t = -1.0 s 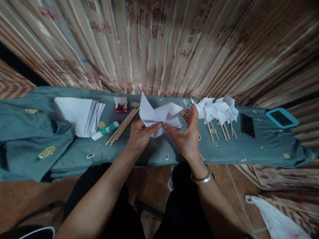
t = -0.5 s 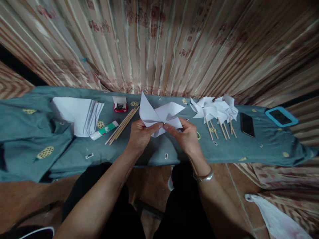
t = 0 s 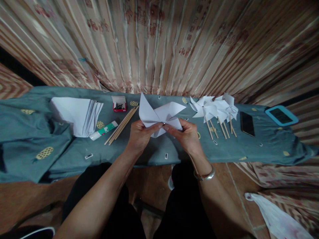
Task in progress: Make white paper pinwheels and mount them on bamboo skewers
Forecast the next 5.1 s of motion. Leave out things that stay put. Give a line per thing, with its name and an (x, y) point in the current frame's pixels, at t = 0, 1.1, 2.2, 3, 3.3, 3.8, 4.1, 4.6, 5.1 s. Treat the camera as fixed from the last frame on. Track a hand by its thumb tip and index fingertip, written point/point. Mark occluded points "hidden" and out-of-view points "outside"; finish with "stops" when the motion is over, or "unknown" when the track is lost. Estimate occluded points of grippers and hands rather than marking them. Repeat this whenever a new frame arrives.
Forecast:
white paper pinwheel: (160, 118) (161, 121) (163, 123) (162, 124) (161, 125) (163, 126) (163, 126) (163, 126) (175, 129)
left hand: (166, 125)/(160, 120) (167, 126)/(162, 121) (166, 127)/(162, 124) (166, 129)/(160, 126) (165, 130)/(160, 127) (165, 131)/(161, 127) (165, 131)/(161, 127) (168, 133)/(163, 127) (141, 117)/(143, 116)
right hand: (164, 127)/(165, 127) (165, 126)/(165, 126) (165, 129)/(166, 132) (165, 129)/(166, 130) (164, 129)/(165, 130) (167, 131)/(168, 132) (166, 130)/(167, 130) (166, 130)/(167, 130) (179, 132)/(180, 133)

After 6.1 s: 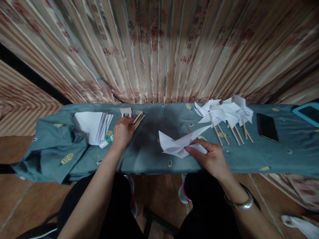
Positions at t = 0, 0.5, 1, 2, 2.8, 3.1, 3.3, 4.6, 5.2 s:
white paper pinwheel: (179, 143) (185, 158) (189, 160) (189, 161) (187, 163) (180, 157) (177, 155) (174, 158) (166, 156)
bamboo skewer: (134, 124) (162, 140) (167, 147) (166, 149) (159, 156) (157, 154) (156, 154) (151, 156) (144, 159)
left hand: (133, 125)/(136, 122) (166, 144)/(167, 140) (173, 152)/(173, 149) (172, 151)/(173, 148) (160, 160)/(174, 154) (161, 156)/(172, 153) (160, 154)/(170, 151) (156, 157)/(167, 154) (152, 158)/(162, 155)
right hand: (186, 149)/(186, 149) (195, 160)/(185, 151) (202, 155)/(189, 148) (198, 156)/(186, 147) (197, 161)/(188, 153) (192, 155)/(183, 152) (186, 151)/(182, 149) (184, 156)/(175, 149) (177, 154)/(169, 150)

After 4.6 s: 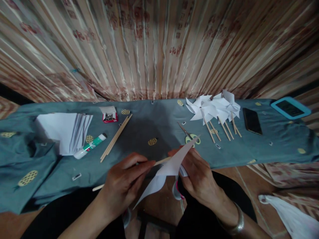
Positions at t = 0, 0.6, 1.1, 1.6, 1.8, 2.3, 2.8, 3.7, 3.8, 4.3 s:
white paper pinwheel: (168, 169) (159, 166) (155, 160) (157, 152) (159, 148) (160, 145) (160, 152) (163, 159) (162, 160) (160, 161)
bamboo skewer: (140, 170) (131, 174) (128, 170) (130, 157) (130, 152) hidden hidden (135, 170) (134, 172) (127, 177)
left hand: (146, 169)/(160, 165) (141, 171)/(154, 165) (138, 165)/(151, 162) (141, 162)/(150, 154) (140, 162)/(147, 146) (145, 160)/(146, 149) (136, 160)/(141, 164) (137, 173)/(144, 169) (137, 174)/(143, 173) (128, 182)/(140, 180)
right hand: (180, 166)/(168, 158) (172, 162)/(162, 158) (163, 159)/(159, 155) (164, 153)/(161, 149) (167, 149)/(163, 145) (167, 147)/(163, 144) (168, 152)/(164, 150) (172, 160)/(164, 158) (172, 161)/(164, 160) (168, 162)/(163, 164)

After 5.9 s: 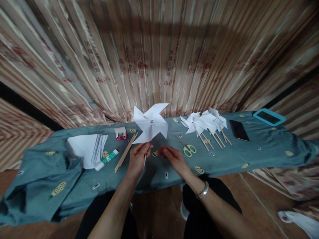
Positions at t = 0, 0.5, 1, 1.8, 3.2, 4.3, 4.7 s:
white paper pinwheel: (152, 122) (150, 121) (159, 117) (164, 120) (163, 119) (169, 122) (168, 122)
bamboo skewer: (147, 150) (147, 149) (155, 145) (158, 146) (158, 147) (160, 149) (160, 148)
left hand: (152, 143)/(152, 143) (152, 143)/(152, 145) (155, 149)/(155, 145) (160, 153)/(157, 149) (159, 153)/(158, 149) (160, 155)/(160, 152) (161, 155)/(160, 151)
right hand: (163, 149)/(158, 148) (144, 168)/(144, 174) (152, 161)/(151, 166) (178, 126)/(178, 122) (170, 140)/(169, 143) (189, 127)/(186, 128) (185, 130)/(182, 132)

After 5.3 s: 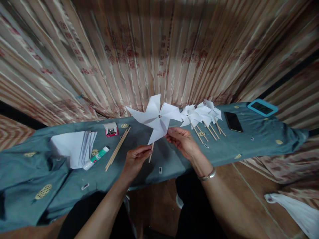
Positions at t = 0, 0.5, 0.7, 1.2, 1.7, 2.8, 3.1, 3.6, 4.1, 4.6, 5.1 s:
white paper pinwheel: (159, 116) (158, 116) (159, 116) (161, 118) (165, 120) (160, 117) (162, 117) (161, 117) (169, 122) (167, 121) (164, 119)
bamboo skewer: (153, 145) (152, 144) (153, 142) (154, 143) (157, 146) (156, 147) (157, 144) (157, 148) (160, 150) (160, 147) (159, 143)
left hand: (154, 151)/(153, 148) (153, 151)/(153, 147) (153, 151)/(152, 148) (155, 153)/(154, 149) (156, 156)/(156, 152) (158, 154)/(156, 150) (158, 155)/(157, 151) (158, 155)/(157, 151) (159, 158)/(159, 155) (160, 157)/(159, 154) (160, 154)/(159, 150)
right hand: (168, 131)/(167, 133) (164, 132)/(164, 133) (167, 131)/(166, 132) (174, 126)/(175, 128) (181, 122)/(181, 122) (166, 135)/(168, 139) (172, 131)/(173, 136) (187, 124)/(184, 125) (182, 123)/(180, 121) (181, 125)/(180, 125) (173, 130)/(173, 132)

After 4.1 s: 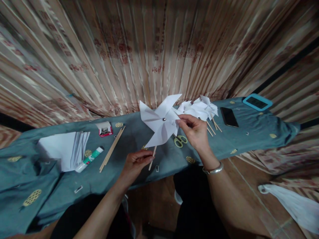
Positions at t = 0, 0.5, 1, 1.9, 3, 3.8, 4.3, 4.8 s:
white paper pinwheel: (163, 119) (161, 119) (158, 117) (156, 117) (160, 121) (155, 119) (162, 124) (165, 128)
bamboo skewer: (155, 149) (155, 146) (155, 142) (153, 146) (152, 153) (152, 145) (152, 149) (152, 152)
right hand: (177, 121)/(175, 118) (175, 123)/(175, 123) (167, 128)/(168, 130) (159, 134)/(162, 138) (168, 129)/(166, 138) (163, 138)/(165, 142) (172, 126)/(170, 121) (172, 132)/(172, 131)

